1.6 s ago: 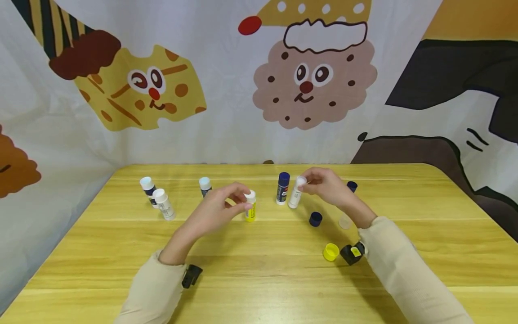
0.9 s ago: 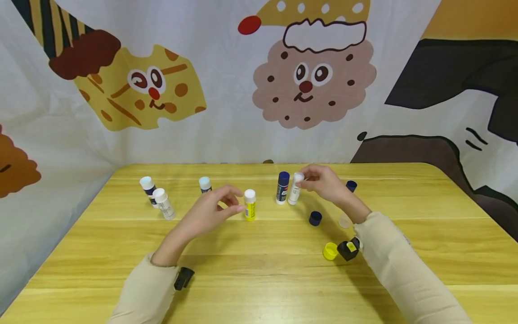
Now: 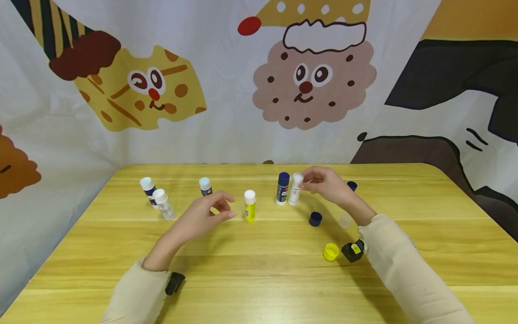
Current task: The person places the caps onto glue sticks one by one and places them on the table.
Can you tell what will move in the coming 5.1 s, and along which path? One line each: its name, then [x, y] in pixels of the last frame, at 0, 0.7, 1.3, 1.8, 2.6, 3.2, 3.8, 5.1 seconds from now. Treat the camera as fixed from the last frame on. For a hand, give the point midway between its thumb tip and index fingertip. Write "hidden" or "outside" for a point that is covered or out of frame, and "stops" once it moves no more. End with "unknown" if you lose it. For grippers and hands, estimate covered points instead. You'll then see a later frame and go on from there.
left hand: [235, 209] [226, 208] [214, 205] [205, 202] [201, 195] [203, 189] unknown
right hand: [301, 182] [316, 182] [332, 180] [344, 179] [356, 181] [358, 185] [357, 186] [353, 185]

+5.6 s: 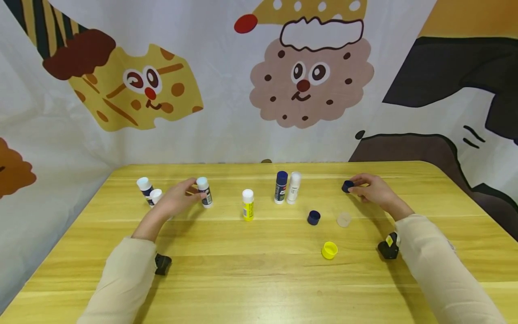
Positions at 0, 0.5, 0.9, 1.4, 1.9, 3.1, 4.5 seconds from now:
navy blue glue stick: [205, 192] [205, 192] [204, 193] [201, 196] [200, 196] [207, 194] [241, 206]
navy blue cap: [348, 186] [348, 187] [349, 188] [351, 189] [355, 190] [349, 183] [304, 196]
left hand: [204, 188] [206, 189] [205, 190] [204, 193] [201, 194] [212, 194] [245, 207]
right hand: [351, 185] [351, 185] [351, 186] [353, 188] [357, 188] [350, 184] [302, 198]

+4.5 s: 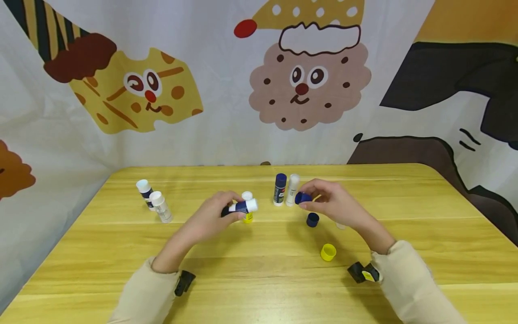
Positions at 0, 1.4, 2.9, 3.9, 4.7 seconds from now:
navy blue glue stick: [240, 208] [259, 215] [260, 220] stops
navy blue cap: [303, 198] [285, 214] [285, 218] stops
left hand: [244, 209] [263, 216] [266, 221] stops
right hand: [301, 200] [284, 217] [282, 220] [281, 221] [278, 223]

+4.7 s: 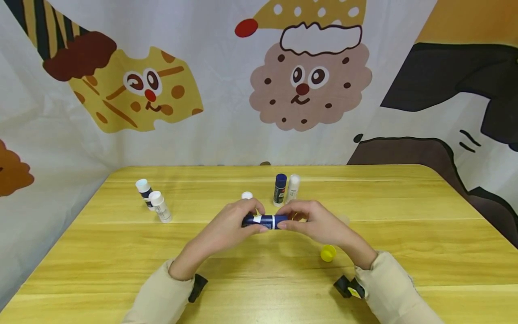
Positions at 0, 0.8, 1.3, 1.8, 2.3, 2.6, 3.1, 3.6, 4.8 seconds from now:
navy blue glue stick: [261, 221] [261, 222] [261, 221] [262, 221] [262, 220] [262, 218] [260, 215] [261, 215] [280, 218]
navy blue cap: [282, 221] [281, 221] [281, 220] [282, 220] [282, 218] [282, 218] [280, 216] [282, 213] [294, 206]
left hand: [266, 224] [268, 225] [268, 225] [268, 225] [268, 223] [269, 222] [266, 220] [266, 219] [256, 208]
right hand: [279, 223] [279, 223] [279, 223] [279, 222] [280, 220] [280, 220] [282, 222] [284, 217] [294, 208]

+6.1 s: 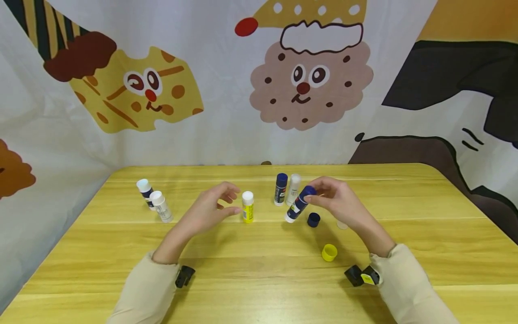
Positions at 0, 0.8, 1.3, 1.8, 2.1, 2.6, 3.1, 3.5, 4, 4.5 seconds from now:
navy blue glue stick: [298, 206] [303, 205] [305, 204] [305, 204] [305, 204] [306, 204] [307, 204] [308, 202] [309, 199] [307, 195]
navy blue cap: [308, 193] [312, 191] [314, 190] [314, 190] [314, 191] [314, 192] [314, 191] [314, 189] [313, 186] [310, 182]

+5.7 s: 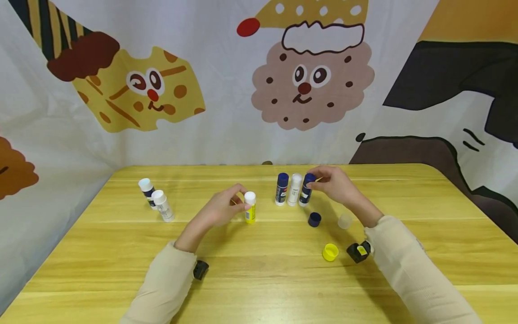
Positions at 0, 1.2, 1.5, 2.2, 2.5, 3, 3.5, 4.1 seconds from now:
right hand: [309, 180] [320, 195] [323, 204] [330, 227] [332, 238] [333, 249] [334, 254] [334, 255]

